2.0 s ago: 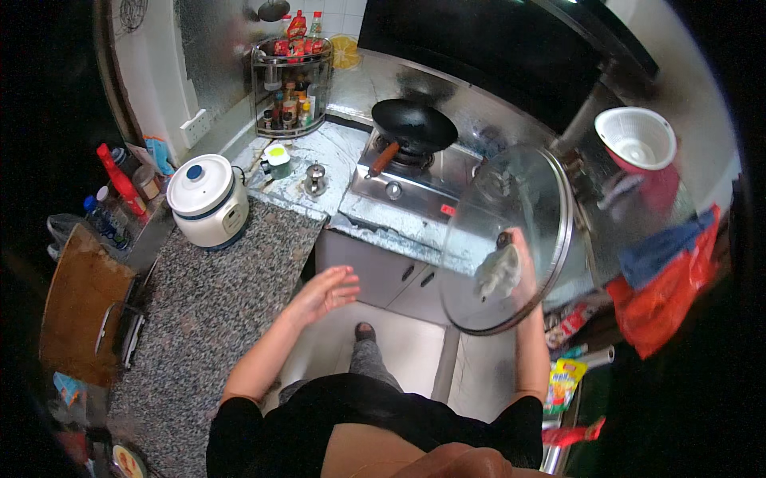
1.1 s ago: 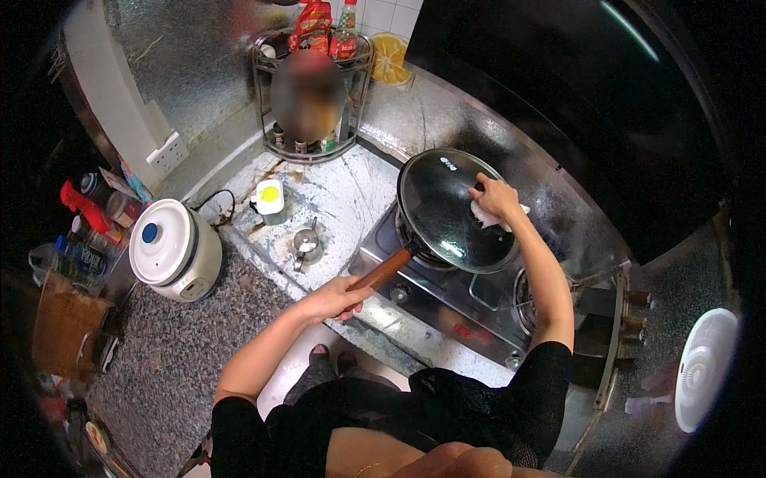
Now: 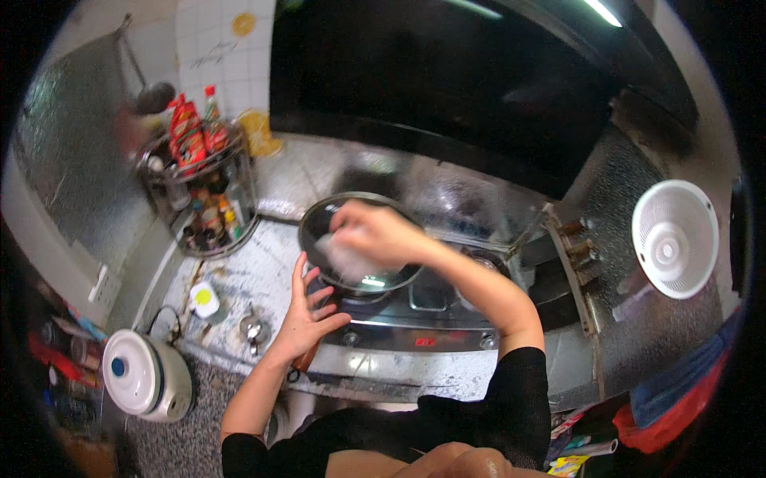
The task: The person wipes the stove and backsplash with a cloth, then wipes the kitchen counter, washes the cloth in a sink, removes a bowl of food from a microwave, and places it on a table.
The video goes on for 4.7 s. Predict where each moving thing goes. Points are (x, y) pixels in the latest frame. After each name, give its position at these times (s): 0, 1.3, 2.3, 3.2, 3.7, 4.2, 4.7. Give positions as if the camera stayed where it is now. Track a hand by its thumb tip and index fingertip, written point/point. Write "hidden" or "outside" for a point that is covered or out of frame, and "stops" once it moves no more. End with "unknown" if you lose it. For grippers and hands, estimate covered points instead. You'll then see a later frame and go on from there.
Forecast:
white cleaning cloth: (345, 255) (373, 308) (567, 130) (339, 50) (322, 126) (483, 171) (556, 175)
left hand: (348, 314)/(313, 262) (358, 282)/(360, 270) (284, 337)/(276, 327) (264, 341)/(257, 333) (264, 344)/(260, 335) (314, 325)/(306, 316) (338, 323)/(324, 310)
right hand: (341, 245)/(338, 227) (400, 281)/(381, 278) (554, 99)/(562, 95) (306, 29)/(321, 2) (328, 138)/(310, 126) (477, 184)/(478, 166) (558, 166)/(574, 169)

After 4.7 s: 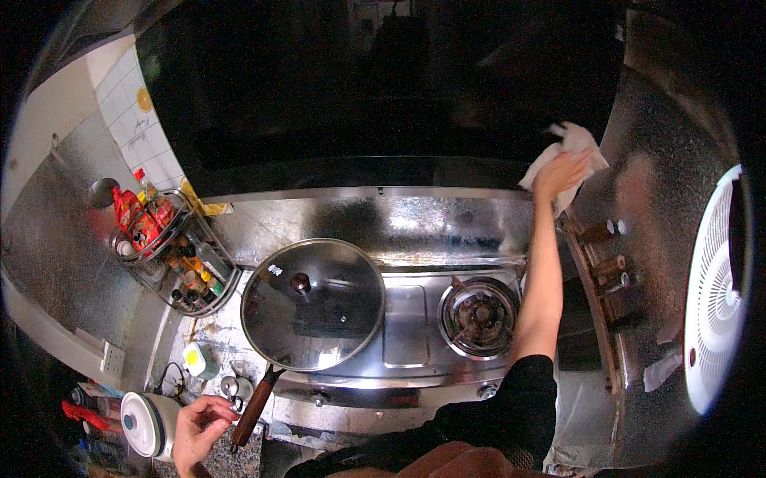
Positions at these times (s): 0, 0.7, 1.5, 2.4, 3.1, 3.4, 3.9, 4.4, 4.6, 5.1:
white cleaning cloth: (565, 164) outside (448, 79) (234, 49) (296, 186) (447, 187) (413, 369) (423, 290) (431, 294) (462, 375)
left hand: (230, 423)/(226, 405) (210, 432)/(222, 417) (233, 437)/(242, 420) (213, 438)/(221, 425) (198, 457)/(207, 444) outside/(219, 472) (315, 473)/(330, 467) (301, 445)/(317, 443) (298, 448)/(314, 446) (306, 446)/(322, 445)
right hand: (565, 150)/(590, 148) outside (446, 84)/(432, 50) (194, 36)/(190, 16) (293, 199)/(281, 189) (451, 195)/(432, 188) (401, 381)/(401, 359) (404, 288)/(411, 269) (418, 284)/(432, 269) (459, 382)/(461, 363)

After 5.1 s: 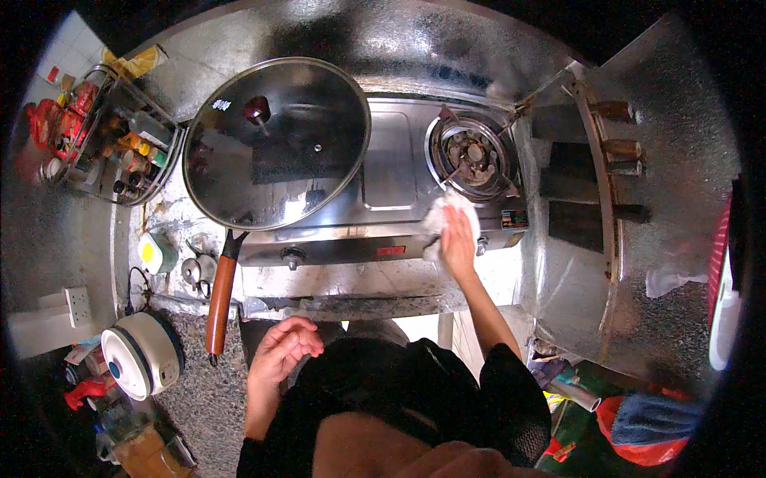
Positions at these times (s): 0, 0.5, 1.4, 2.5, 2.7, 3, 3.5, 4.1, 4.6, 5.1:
white cleaning cloth: (451, 223) (410, 156) (359, 259) (383, 298) (277, 288) (326, 282) (495, 279) (424, 298) (434, 221) (258, 216)
small steel pot with spout: (197, 270) (197, 270) (196, 272) (132, 244) stops
left hand: (293, 335)/(311, 327) (284, 334)/(300, 325) (209, 289)/(218, 294) (139, 259)/(146, 264) (135, 266)/(143, 263) (142, 284)/(147, 285) (232, 326)/(238, 327) (279, 340)/(287, 341) (273, 382)/(285, 381) (251, 390)/(260, 389)
right hand: (447, 231)/(450, 209) (381, 156)/(389, 133) (357, 275)/(353, 263) (357, 301)/(358, 289) (289, 293)/(286, 278) (304, 296)/(299, 275) (491, 271)/(505, 261) (442, 284)/(443, 273) (417, 223)/(422, 211) (258, 236)/(245, 217)

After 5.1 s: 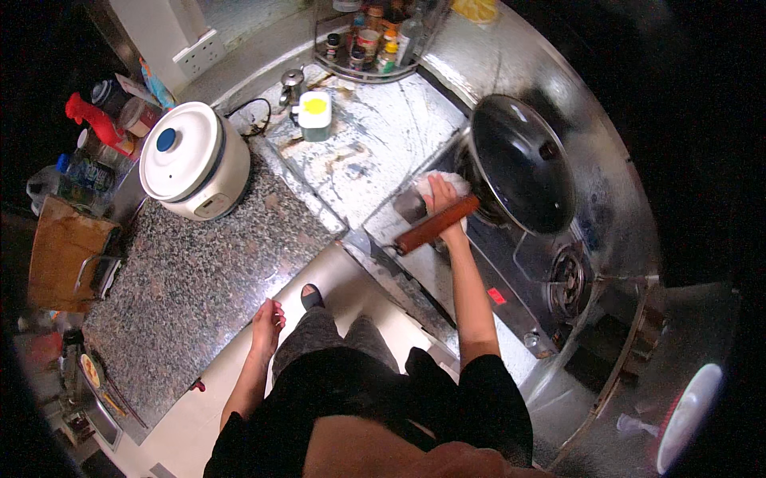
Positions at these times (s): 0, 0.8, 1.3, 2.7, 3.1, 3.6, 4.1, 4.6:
white cleaning cloth: (440, 188) (434, 171) (384, 166) (378, 167) (316, 198) (361, 249) (394, 239) (417, 268)
left hand: (268, 300)/(278, 307) (238, 297)/(248, 302) (241, 303)/(250, 305) (218, 311)/(228, 312) (216, 309)/(222, 312) (224, 294)/(231, 298) (235, 286)/(244, 293) (299, 287)/(307, 298)
right hand: (423, 198)/(431, 178) (433, 167)/(440, 165) (373, 162)/(379, 156) (369, 163)/(385, 161) (308, 184)/(305, 182) (367, 270)/(365, 258) (387, 247)/(392, 235) (402, 285)/(414, 268)

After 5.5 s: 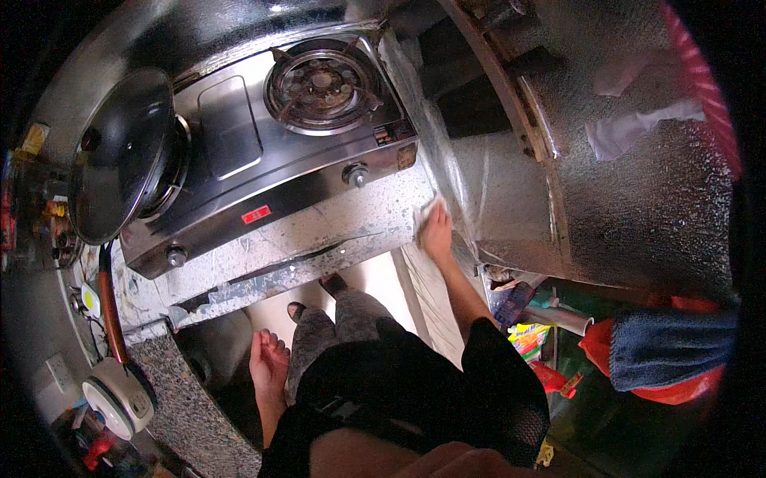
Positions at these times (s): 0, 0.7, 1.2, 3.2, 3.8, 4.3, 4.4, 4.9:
white cleaning cloth: (427, 220) (291, 258) (228, 316) (176, 397) (160, 431) (187, 429) (181, 406) (252, 468)
left hand: (256, 333)/(266, 338) (263, 389)/(271, 388) (269, 441)/(273, 440) (297, 468)/(313, 469) (284, 474)/(306, 477) (281, 474)/outside (279, 473)/(301, 477) (276, 468)/(297, 473)
right hand: (427, 223)/(436, 206) (286, 260)/(278, 251) (227, 315)/(216, 314) (188, 395)/(176, 396) (171, 432)/(163, 433) (196, 428)/(191, 429) (192, 410)/(184, 408) (261, 462)/(255, 468)

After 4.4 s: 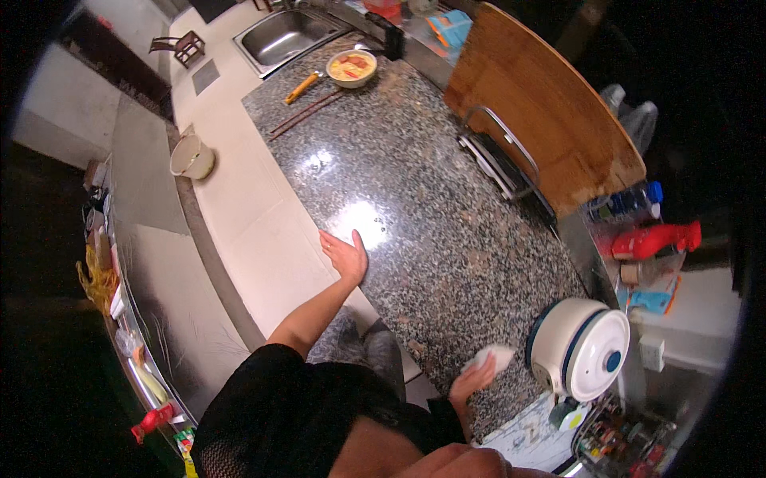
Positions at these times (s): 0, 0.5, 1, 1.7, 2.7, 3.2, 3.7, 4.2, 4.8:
white cleaning cloth: (491, 361) (399, 228) (432, 265) (428, 275) (417, 259) (404, 233) (401, 230) (336, 148) (264, 106)
pair of brown chopsticks: (305, 115) (305, 115) (305, 115) (321, 115) (356, 62) (355, 61) stops
metal spatula with yellow handle: (317, 75) (317, 75) (317, 75) (317, 75) (317, 75) (317, 75) (317, 75) (326, 56) (321, 42)
left hand: (355, 232)/(321, 232) (362, 236)/(329, 231) (290, 160)/(290, 145) (292, 130)/(297, 127) (332, 79)/(335, 73) (336, 78)/(336, 68) (328, 87)/(333, 88) (319, 68)/(324, 70) (317, 53)/(321, 59)
right hand: (476, 358)/(488, 350) (385, 251)/(395, 230) (414, 278)/(430, 262) (407, 289)/(424, 274) (399, 257)/(418, 254) (386, 233)/(404, 229) (383, 227)/(402, 223) (315, 158)/(328, 145) (258, 120)/(259, 113)

